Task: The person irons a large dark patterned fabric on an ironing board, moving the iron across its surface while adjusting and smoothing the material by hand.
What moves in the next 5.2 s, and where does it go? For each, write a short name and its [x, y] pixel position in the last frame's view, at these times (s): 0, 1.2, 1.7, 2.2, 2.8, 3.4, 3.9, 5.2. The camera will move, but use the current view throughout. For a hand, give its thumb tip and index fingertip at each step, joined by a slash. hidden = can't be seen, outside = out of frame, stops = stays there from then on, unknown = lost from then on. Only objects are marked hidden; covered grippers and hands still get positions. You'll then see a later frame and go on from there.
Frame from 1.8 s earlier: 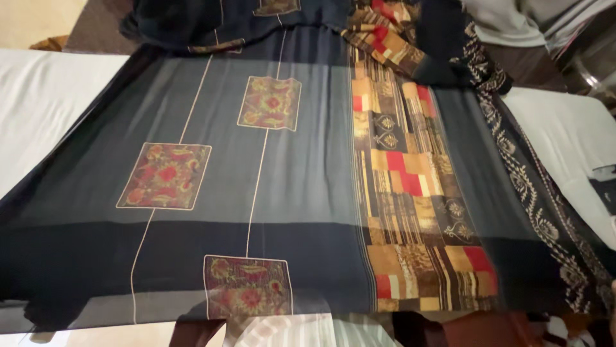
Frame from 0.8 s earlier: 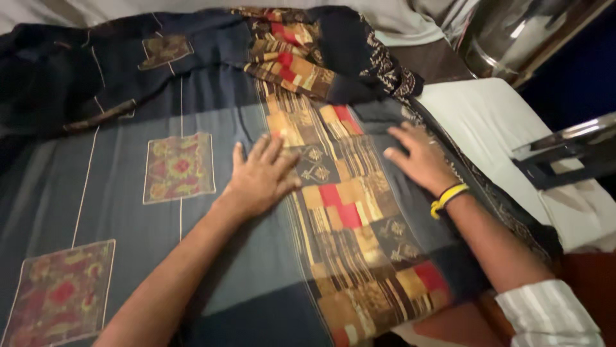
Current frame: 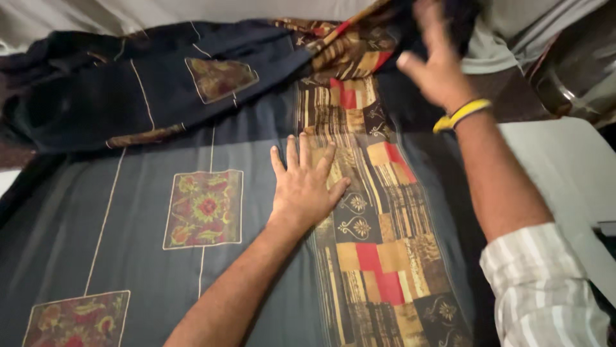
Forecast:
dark patterned fabric: [269, 198] [254, 200] [255, 200] [254, 199] [296, 212] [290, 216] stops
black and chrome clothes iron: [606, 237] [606, 237] [606, 237] [606, 237] [606, 237] outside [485, 292] [540, 169]
left hand: [347, 180]/[329, 140] [345, 178]/[326, 139] [346, 180]/[329, 140] [350, 181]/[332, 141] [436, 302]/[444, 251] [442, 311]/[443, 249] [403, 254]/[396, 216] [408, 248]/[398, 216]
right hand: [405, 61]/[428, 10] [490, 126]/[485, 125] [531, 127]/[538, 125] [507, 162]/[531, 145] outside outside [497, 291]/[510, 247] [545, 172]/[576, 145]

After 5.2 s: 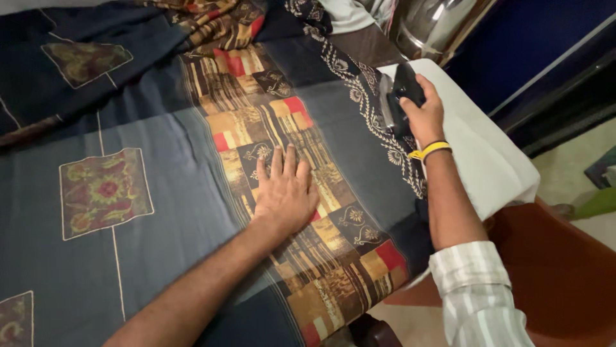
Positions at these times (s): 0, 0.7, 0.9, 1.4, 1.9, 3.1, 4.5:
dark patterned fabric: [202, 183] [202, 183] [204, 190] [207, 193] [186, 196] stops
black and chrome clothes iron: [399, 98] [342, 191] [342, 191] [342, 191] [342, 191] [407, 180] [406, 163]
left hand: [313, 182]/[300, 159] [310, 172]/[293, 149] [311, 173]/[293, 148] [316, 176]/[296, 152] [315, 178]/[296, 150] [318, 197]/[312, 163] [317, 188]/[310, 152]
right hand: [402, 99]/[418, 74] [411, 287]/[411, 247] [438, 308]/[432, 268] [499, 250]/[506, 249] [515, 202]/[527, 195] [419, 191]/[432, 162] [423, 170]/[427, 148]

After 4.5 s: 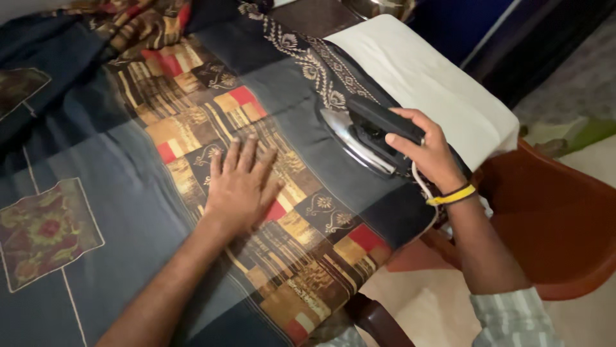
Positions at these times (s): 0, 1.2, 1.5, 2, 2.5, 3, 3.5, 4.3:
black and chrome clothes iron: [373, 135] [328, 84] [295, 130] [242, 140] [188, 127] [162, 169] [169, 222] [206, 243]
left hand: [283, 179]/[272, 144] [235, 164]/[209, 128] [199, 154]/[173, 124] [163, 150]/[139, 121] [106, 153]/[85, 131] [85, 175]/[73, 153] [61, 220]/[47, 203] [67, 215]/[59, 203]
right hand: [389, 139]/[390, 115] [337, 86]/[342, 63] [312, 132]/[309, 106] [256, 142]/[250, 116] [197, 129]/[194, 103] [169, 171]/[162, 143] [188, 217]/[168, 194] [231, 250]/[210, 219]

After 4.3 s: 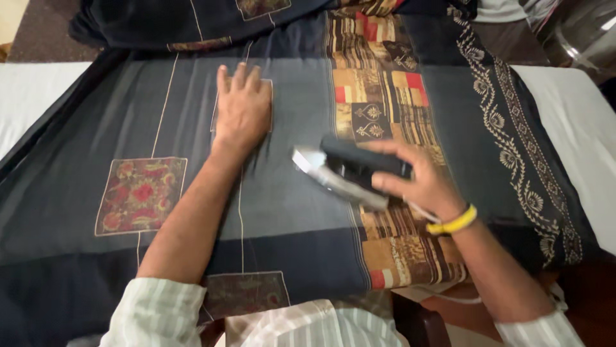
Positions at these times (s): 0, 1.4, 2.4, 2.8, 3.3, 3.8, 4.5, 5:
black and chrome clothes iron: [348, 173] [586, 200] [613, 233] [567, 216] [538, 189] [530, 128] [523, 106] [478, 103]
left hand: [266, 100]/[264, 88] [412, 246]/[425, 211] [465, 282]/[491, 268] [461, 282]/[490, 269] [468, 260]/[480, 217] [383, 131]/[377, 100] [334, 103]/[321, 72] [333, 103]/[320, 72]
right hand: [375, 188]/[369, 157] [600, 205]/outside outside [607, 235]/[615, 209] [566, 206]/[578, 181] [541, 134]/[562, 113] [538, 105]/[552, 88] [493, 105]/[506, 86]

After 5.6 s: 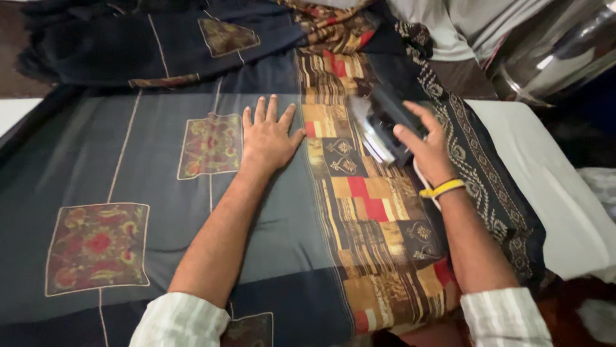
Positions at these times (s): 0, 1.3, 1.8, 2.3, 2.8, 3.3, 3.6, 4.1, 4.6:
dark patterned fabric: [279, 172] [274, 154] [277, 142] [281, 148] [281, 147] [277, 151] [276, 151] [284, 154] [276, 143]
black and chrome clothes iron: [385, 125] [272, 100] [225, 101] [225, 98] [226, 99] [224, 100] [226, 100] [227, 102] [220, 99]
left hand: [303, 130]/[290, 102] [65, 89]/[16, 81] [37, 64]/[21, 63] outside outside [9, 11]/outside outside outside outside
right hand: [397, 132]/[402, 109] [284, 98]/[283, 72] [240, 99]/[235, 72] [242, 95]/[237, 70] [243, 99]/[239, 72] [242, 99]/[238, 73] [243, 99]/[240, 74] [242, 100]/[238, 75] [237, 96]/[232, 70]

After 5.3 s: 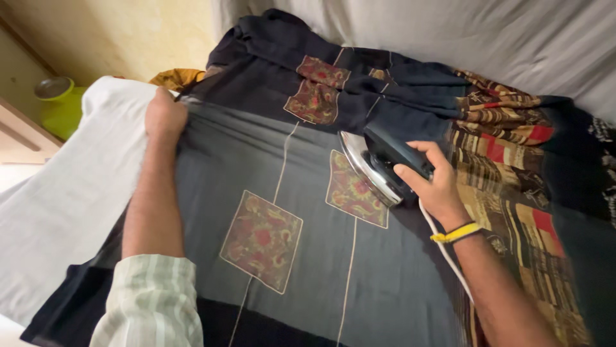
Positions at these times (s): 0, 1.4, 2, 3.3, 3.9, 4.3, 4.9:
dark patterned fabric: [409, 217] [396, 221] [386, 213] [379, 225] [378, 241] [379, 239] [371, 252]
black and chrome clothes iron: [382, 166] [273, 140] [213, 131] [284, 243] [213, 217] [195, 263] [137, 257]
left hand: [179, 103]/[168, 100] [140, 186]/[119, 183] [138, 188]/[120, 191] [94, 227]/[68, 227] [73, 301]/[38, 316] [43, 307]/[24, 323] [62, 291]/[55, 265]
right hand: [397, 172]/[405, 151] [281, 146]/[288, 121] [222, 133]/[226, 111] [314, 235]/[308, 206] [234, 215]/[230, 187] [218, 254]/[210, 225] [155, 262]/[146, 227]

